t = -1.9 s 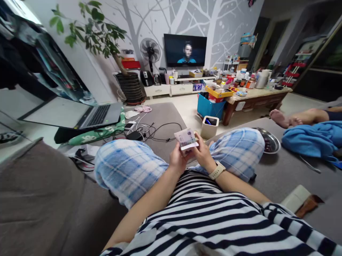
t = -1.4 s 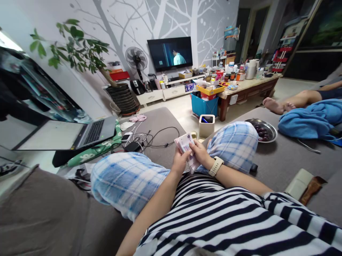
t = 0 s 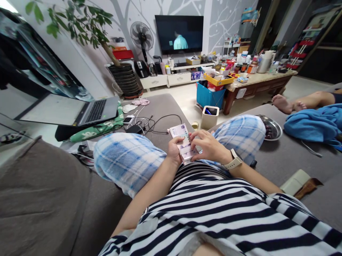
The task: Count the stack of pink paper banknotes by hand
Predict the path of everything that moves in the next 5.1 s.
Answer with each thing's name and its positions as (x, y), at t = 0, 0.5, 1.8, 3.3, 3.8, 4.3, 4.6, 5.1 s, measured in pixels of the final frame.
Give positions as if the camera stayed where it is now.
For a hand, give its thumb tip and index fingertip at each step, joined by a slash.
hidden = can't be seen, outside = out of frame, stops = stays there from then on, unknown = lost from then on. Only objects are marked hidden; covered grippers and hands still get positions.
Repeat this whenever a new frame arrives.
stack of pink banknotes: (182, 142) (182, 141) (181, 142) (185, 136) (157, 130) (155, 116) (179, 117) (190, 115)
right hand: (192, 160)/(193, 150) (192, 160)/(193, 150) (190, 158)/(192, 146) (187, 129)/(187, 133) (158, 127)/(158, 129) (159, 113)/(160, 116) (187, 117)/(183, 120) (195, 111)/(191, 112)

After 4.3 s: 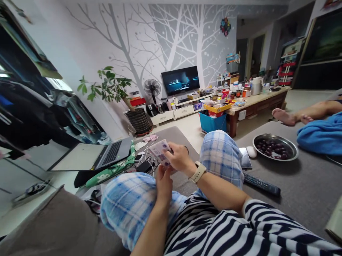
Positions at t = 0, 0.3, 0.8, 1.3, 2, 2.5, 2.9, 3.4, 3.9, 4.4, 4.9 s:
stack of pink banknotes: (162, 153) (184, 151) (193, 147) (197, 162) (195, 161) (192, 164) (192, 164) (197, 164) (198, 166) (197, 166) (191, 164)
left hand: (173, 166)/(170, 165) (187, 162)/(185, 159) (191, 149)/(191, 145) (191, 164)/(194, 162) (194, 165)/(196, 162) (188, 164)/(191, 162) (188, 164)/(192, 163) (196, 165)/(198, 165) (192, 164)/(199, 162) (193, 165)/(198, 165) (187, 165)/(191, 163)
right hand: (165, 150)/(167, 153) (189, 151)/(187, 153) (196, 144)/(193, 144) (200, 159)/(198, 158) (196, 162)/(200, 149) unknown

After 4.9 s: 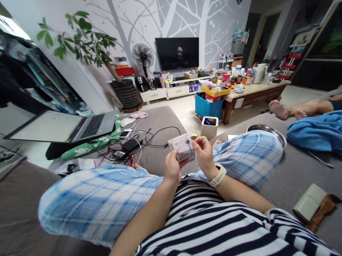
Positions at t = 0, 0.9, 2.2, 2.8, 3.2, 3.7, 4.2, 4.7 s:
right hand: (193, 143)/(195, 143) (189, 147)/(190, 145) (189, 145)/(191, 146) (190, 146)/(191, 149) (191, 147)/(189, 148) (193, 146)/(190, 149) stops

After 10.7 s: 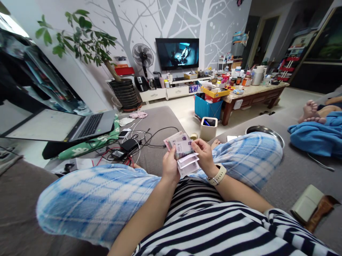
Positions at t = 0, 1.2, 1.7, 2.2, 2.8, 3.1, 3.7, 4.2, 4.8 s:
right hand: (193, 143)/(192, 148) (187, 148)/(191, 137) (190, 145)/(193, 149) (190, 146)/(191, 150) (191, 146)/(191, 151) (192, 145)/(192, 152) (194, 143)/(191, 151) (190, 145)/(193, 150) (190, 146)/(192, 150)

